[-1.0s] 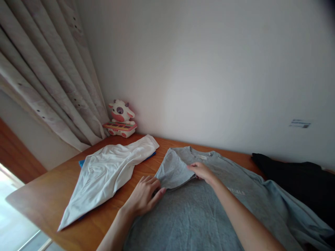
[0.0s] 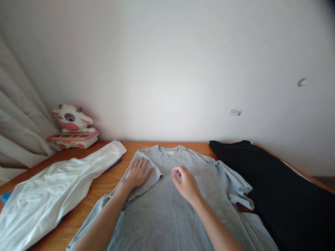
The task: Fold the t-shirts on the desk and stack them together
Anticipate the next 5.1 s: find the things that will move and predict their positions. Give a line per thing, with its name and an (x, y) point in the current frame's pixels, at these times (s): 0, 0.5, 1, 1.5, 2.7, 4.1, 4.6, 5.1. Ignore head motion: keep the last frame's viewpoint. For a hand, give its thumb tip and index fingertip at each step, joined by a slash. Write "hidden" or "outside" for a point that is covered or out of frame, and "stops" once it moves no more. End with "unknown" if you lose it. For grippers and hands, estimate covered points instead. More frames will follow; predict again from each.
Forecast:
grey t-shirt: (170, 206) (173, 206) (172, 209) (168, 217) (170, 219) (182, 212) (179, 211) (179, 210)
left hand: (151, 169)/(147, 160) (159, 173)/(156, 165) (158, 173)/(159, 169) (186, 188)/(186, 177) (176, 168)/(171, 165) (202, 154)/(200, 157) (197, 155)/(198, 151) (207, 164)/(210, 163)
right hand: (175, 174)/(173, 170) (235, 176)/(240, 178) (235, 176)/(238, 179) (206, 175)/(203, 181) (221, 211)/(211, 206) (207, 186)/(204, 188) (208, 184)/(206, 182) (207, 185)/(203, 179)

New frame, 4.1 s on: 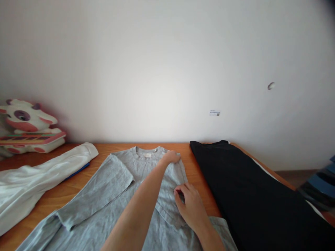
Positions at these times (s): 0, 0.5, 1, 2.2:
grey t-shirt: (149, 223) (146, 222) (146, 222) (135, 223)
left hand: (180, 155)/(178, 159) (175, 157)/(176, 153) (182, 167)/(186, 166) (130, 191)/(135, 180)
right hand: (178, 192)/(174, 194) (179, 190)/(177, 187) (178, 191)/(176, 183) (171, 199)/(174, 184)

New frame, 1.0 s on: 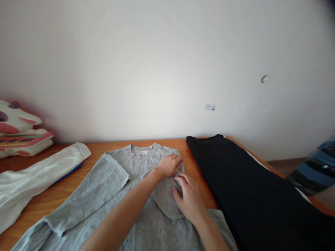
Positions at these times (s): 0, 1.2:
grey t-shirt: (144, 220) (132, 221)
left hand: (179, 162)/(183, 161) (126, 191)/(131, 179)
right hand: (176, 186)/(173, 179) (168, 195)/(172, 180)

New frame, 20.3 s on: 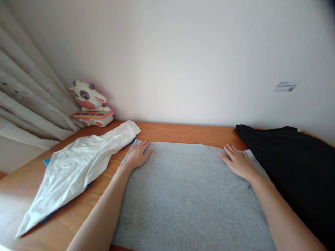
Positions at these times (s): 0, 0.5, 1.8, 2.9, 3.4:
grey t-shirt: (188, 195) (189, 195) (188, 194) (181, 192) (188, 189)
right hand: (220, 154)/(224, 146) (233, 151)/(231, 149) (231, 152)/(229, 150) (219, 159)/(222, 160) (239, 182)/(246, 177)

